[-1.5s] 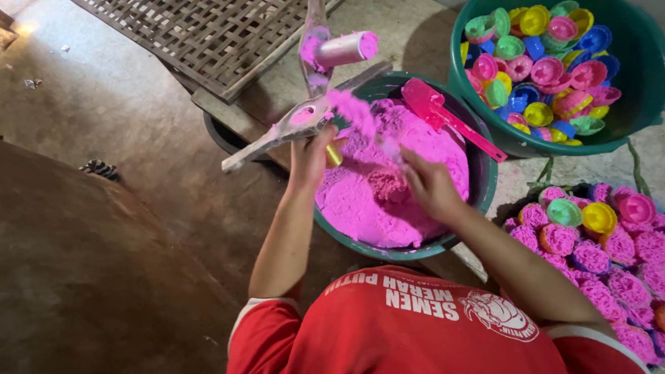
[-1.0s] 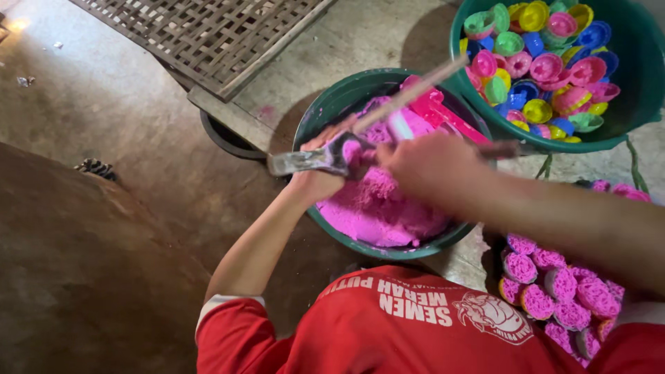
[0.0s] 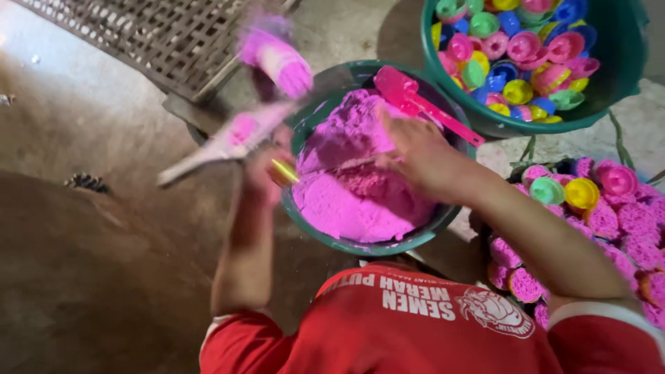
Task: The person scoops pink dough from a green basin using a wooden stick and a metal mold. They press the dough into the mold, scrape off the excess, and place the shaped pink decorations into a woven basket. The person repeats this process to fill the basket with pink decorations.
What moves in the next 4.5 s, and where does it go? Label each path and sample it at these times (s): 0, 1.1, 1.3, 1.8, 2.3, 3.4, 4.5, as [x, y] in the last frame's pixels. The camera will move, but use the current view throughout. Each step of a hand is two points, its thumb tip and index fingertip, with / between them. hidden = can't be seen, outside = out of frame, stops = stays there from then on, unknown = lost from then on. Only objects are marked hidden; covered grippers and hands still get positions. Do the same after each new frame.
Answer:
wooden dough press with brass cylinder: [249, 127] outside outside outside outside stops
wooden stick: [359, 164] [323, 150] stops
woven basket of pink decorations: [582, 234] [582, 234] [582, 234] [582, 234] [582, 234] [557, 245] [603, 268]
left hand: [281, 150]/[285, 136] [538, 342]/[552, 326] [575, 295]/[615, 256] [471, 170]/[476, 160] [492, 136]/[490, 139] [561, 105]/[581, 94] [538, 302]/[524, 227]
right hand: [381, 164]/[383, 107] outside/[602, 317] outside/[618, 341] outside [547, 371]/outside [579, 355]/[592, 353] outside

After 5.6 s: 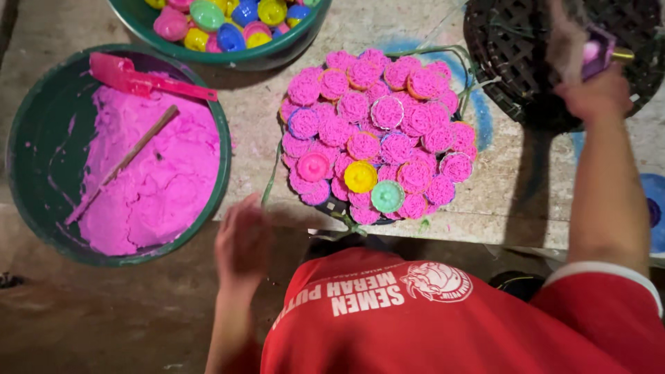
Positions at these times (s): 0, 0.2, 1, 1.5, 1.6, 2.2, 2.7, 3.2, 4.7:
wooden dough press with brass cylinder: [582, 47] [554, 50] [376, 140] [337, 114] [336, 113] [338, 117] [334, 112] [326, 101] [389, 124]
left hand: [264, 219]/[256, 197] [328, 164]/[325, 125] [312, 77]/[356, 67] [306, 84]/[324, 82] [307, 89]/[324, 84] [313, 87]/[332, 86] [318, 76]/[337, 79] [321, 63]/[341, 66] [354, 84]/[366, 103]
right hand: [552, 89]/[599, 71] [565, 91]/[556, 85] [473, 178]/[435, 198] [422, 152]/[425, 199] [422, 153]/[423, 197] [423, 157]/[427, 198] [425, 153]/[428, 193] [436, 148]/[437, 175] [447, 172]/[446, 201]

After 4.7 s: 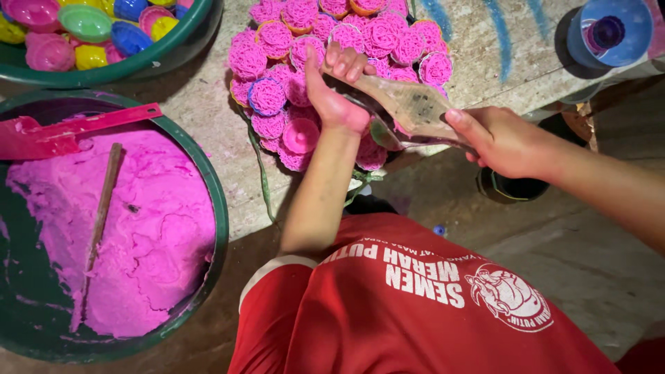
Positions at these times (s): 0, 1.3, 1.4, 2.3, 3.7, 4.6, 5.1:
wooden dough press with brass cylinder: [403, 109] [419, 89] [420, 90] [332, 216] outside outside outside
wooden stick: [98, 231] [98, 231] [98, 231] [98, 231] [70, 252] [112, 269] [55, 270]
left hand: [308, 45]/[331, 65] [321, 30]/[348, 35] [334, 45]/[380, 47] [368, 214]/[386, 171] [42, 348]/outside [40, 294]/outside outside
right hand: [453, 115]/[457, 143] [466, 98]/[478, 124] [474, 103]/[485, 129] [441, 241]/[441, 158] [112, 196]/[97, 194] [178, 243]/[126, 244] [92, 232]/[94, 222]

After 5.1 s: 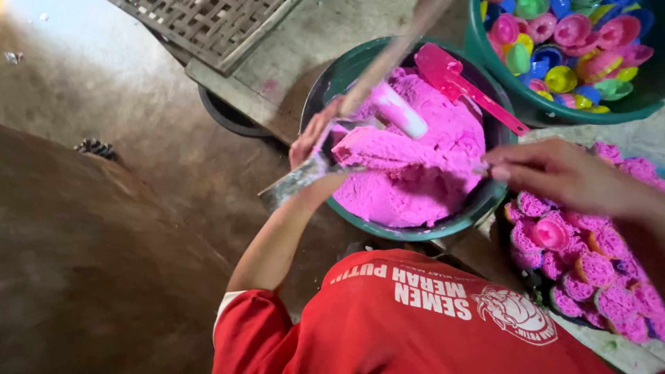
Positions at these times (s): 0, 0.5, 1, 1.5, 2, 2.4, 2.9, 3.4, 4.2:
wooden dough press with brass cylinder: [338, 145] [355, 157] [355, 151] [366, 157] [355, 152] [329, 119] [326, 110] [290, 113] [646, 315]
wooden stick: [447, 166] [488, 162] [496, 170] [484, 165] [466, 166] [375, 126] [382, 144] [381, 159] [415, 178]
left hand: [360, 142]/[348, 104] [369, 162]/[365, 126] [368, 152]/[374, 127] [396, 177]/[387, 133] [374, 165]/[365, 114] [354, 117]/[335, 86] [342, 107]/[324, 74] [341, 148]/[343, 137] [647, 350]/[655, 313]
right hand: [492, 174]/[474, 167] [460, 187]/[432, 160] [458, 184]/[430, 155] [439, 178]/[419, 155] [423, 181]/[402, 151] [400, 158]/[388, 119] [405, 169]/[398, 137] [412, 167]/[417, 117] outside

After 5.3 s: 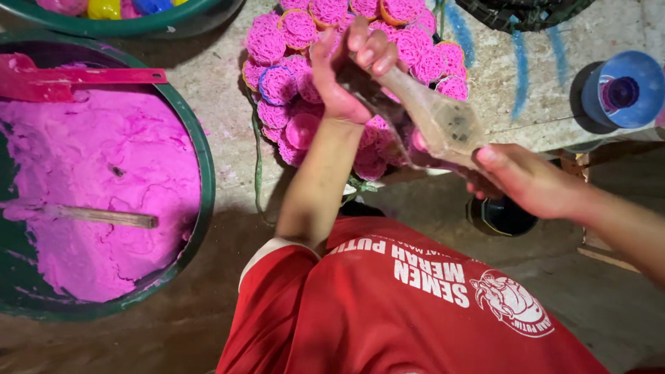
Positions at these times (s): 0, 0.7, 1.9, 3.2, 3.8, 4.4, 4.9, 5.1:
wooden dough press with brass cylinder: [431, 123] [461, 91] [346, 69] [344, 63] [347, 46] [444, 65] [484, 78] [488, 80]
left hand: [326, 30]/[351, 50] [376, 129]/[389, 87] [203, 54]/[230, 50] [201, 23]/[232, 32] [299, 81]/[296, 66] [293, 148]/[301, 138] [298, 145]/[300, 139] [294, 131]/[300, 119]
right hand: [484, 148]/[470, 178] [516, 140]/[475, 144] [377, 76]/[415, 108] [372, 71]/[401, 102] [391, 74]/[399, 98] [479, 136]/[425, 117] [512, 156]/[459, 130] [515, 157]/[462, 138]

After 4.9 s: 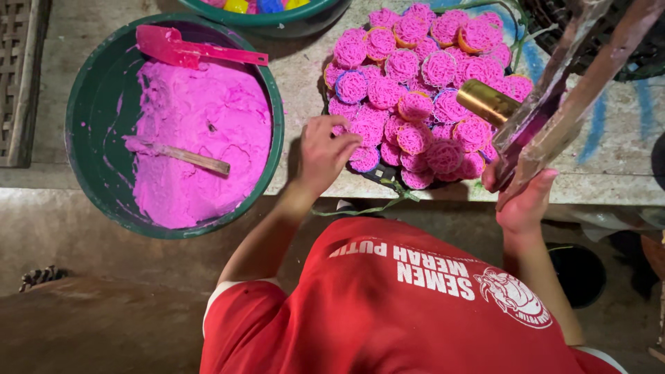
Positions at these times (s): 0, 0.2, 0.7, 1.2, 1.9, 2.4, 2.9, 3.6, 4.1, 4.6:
wooden dough press with brass cylinder: [538, 116] [542, 119] [535, 120] [534, 120] [524, 123] [524, 126] [548, 120] [534, 99] [545, 114] [545, 114]
woven basket of pink decorations: [421, 99] [421, 99] [421, 99] [421, 99] [421, 99] [421, 99] [421, 99] [421, 99] [398, 96] [400, 103]
left hand: [356, 143]/[359, 137] [357, 127]/[364, 116] [363, 150]/[371, 141] [369, 144]/[370, 138] [364, 148]/[377, 138] [368, 131]/[376, 122] [339, 129]/[355, 106] [264, 151]/[259, 148] [216, 154]/[211, 119] [230, 151]/[229, 110]
right hand: [560, 176]/[508, 151] [562, 178]/[510, 159] [558, 181]/[510, 158] [556, 182]/[508, 156] [549, 184]/[500, 166] [549, 185]/[503, 164] [574, 184]/[527, 161] [546, 110]/[593, 101] [475, 27]/[478, 24] [470, 8]/[475, 3]

